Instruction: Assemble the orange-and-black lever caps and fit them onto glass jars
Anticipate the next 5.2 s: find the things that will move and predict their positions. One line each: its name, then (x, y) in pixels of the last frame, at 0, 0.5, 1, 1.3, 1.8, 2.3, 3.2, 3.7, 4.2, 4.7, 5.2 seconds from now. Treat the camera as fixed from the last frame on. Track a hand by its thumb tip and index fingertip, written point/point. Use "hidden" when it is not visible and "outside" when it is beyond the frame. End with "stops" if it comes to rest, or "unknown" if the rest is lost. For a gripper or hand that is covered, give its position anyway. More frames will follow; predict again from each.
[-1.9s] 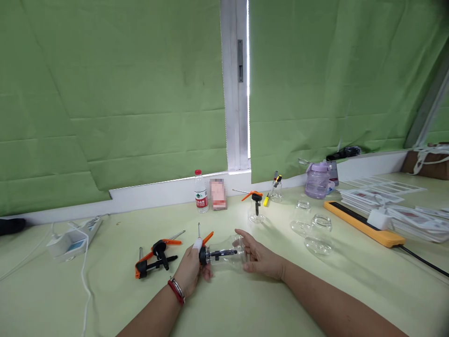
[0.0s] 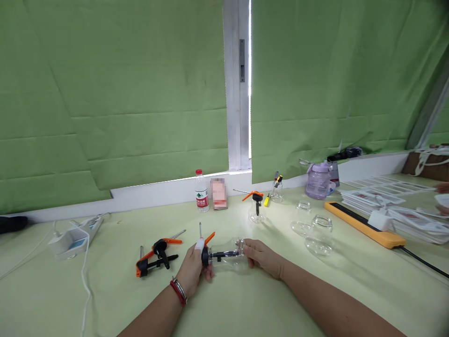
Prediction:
right hand: (242, 246)/(242, 257) (243, 257)/(236, 232) (242, 253)/(234, 240) (241, 248)/(237, 250) (241, 243)/(240, 255) (242, 261)/(235, 233) (241, 245)/(237, 252) (242, 243)/(237, 251) (243, 261)/(235, 232) (243, 241)/(235, 249) (242, 261)/(235, 233)

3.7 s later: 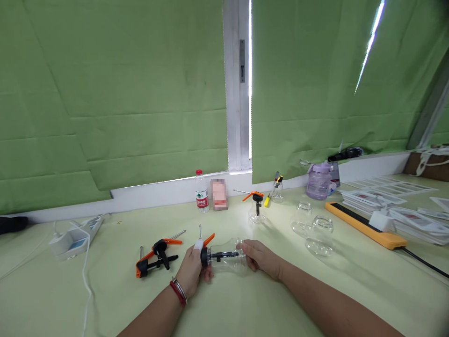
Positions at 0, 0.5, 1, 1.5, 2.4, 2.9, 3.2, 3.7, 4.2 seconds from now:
right hand: (242, 243)/(237, 251) (243, 261)/(235, 232) (244, 241)/(235, 250) (242, 261)/(235, 233) (242, 248)/(234, 242) (242, 247)/(235, 245) (243, 247)/(236, 247) (242, 247)/(235, 244) (239, 265)/(230, 237)

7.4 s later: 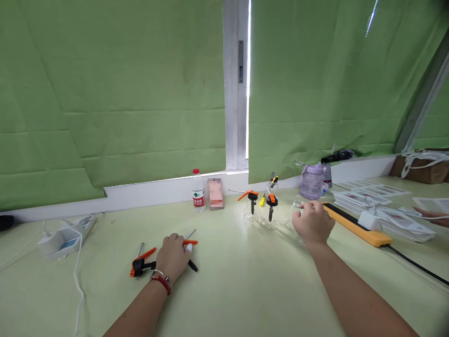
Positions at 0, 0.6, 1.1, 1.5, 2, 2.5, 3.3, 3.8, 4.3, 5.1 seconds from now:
orange-and-black lever cap: (181, 250) (198, 253) (197, 252) (196, 251) (193, 245) (193, 245) (195, 245) (198, 246) (200, 248) (205, 250)
clear glass jar: (303, 224) (248, 240) (243, 238) (239, 239) (240, 234) (247, 230) (239, 240) (236, 242) (232, 245) (229, 249)
left hand: (188, 244)/(186, 247) (204, 262)/(203, 245) (202, 264)/(204, 243) (202, 259)/(204, 247) (198, 251)/(198, 237) (197, 250)/(198, 236) (199, 252)/(199, 237) (202, 254)/(202, 237) (205, 256)/(206, 239) (209, 259)/(212, 239)
right hand: (301, 211)/(303, 208) (244, 237)/(247, 214) (239, 248)/(244, 223) (239, 262)/(240, 234) (247, 251)/(243, 226) (264, 243)/(250, 220) (260, 249)/(240, 227) (256, 252)/(237, 229) (251, 257)/(232, 232) (245, 263)/(228, 236)

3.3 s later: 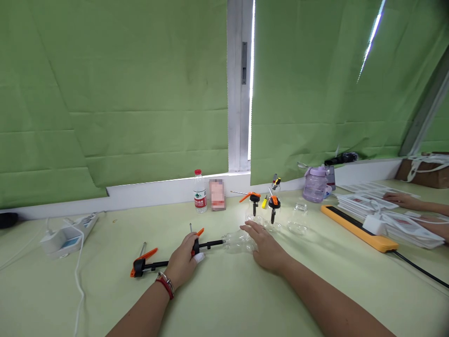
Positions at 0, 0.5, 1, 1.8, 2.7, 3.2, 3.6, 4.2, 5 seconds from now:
orange-and-black lever cap: (196, 246) (199, 248) (201, 250) (206, 251) (201, 259) stops
clear glass jar: (241, 242) (237, 244) (234, 247) (230, 251) (227, 257) stops
left hand: (200, 253)/(200, 238) (203, 255)/(203, 238) (205, 258)/(207, 240) (210, 261)/(213, 241) (204, 240)/(205, 253) (203, 237)/(206, 254) (206, 239)/(208, 252) (214, 247)/(209, 248) (203, 238)/(209, 259)
right hand: (261, 252)/(241, 228) (258, 255)/(238, 230) (252, 259)/(234, 233) (246, 265)/(229, 237) (239, 273)/(230, 239) (235, 279)/(231, 237) (236, 268)/(232, 238) (237, 266)/(236, 230) (238, 252)/(233, 252)

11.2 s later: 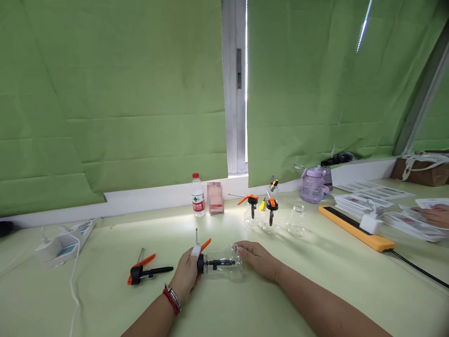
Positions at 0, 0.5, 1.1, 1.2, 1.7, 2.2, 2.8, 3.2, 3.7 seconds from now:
right hand: (239, 250)/(231, 250) (240, 265)/(233, 244) (241, 257)/(232, 239) (242, 270)/(233, 235) (240, 253)/(232, 235) (234, 287)/(225, 246) (238, 276)/(234, 236) (240, 257)/(235, 233) (238, 275)/(231, 240)

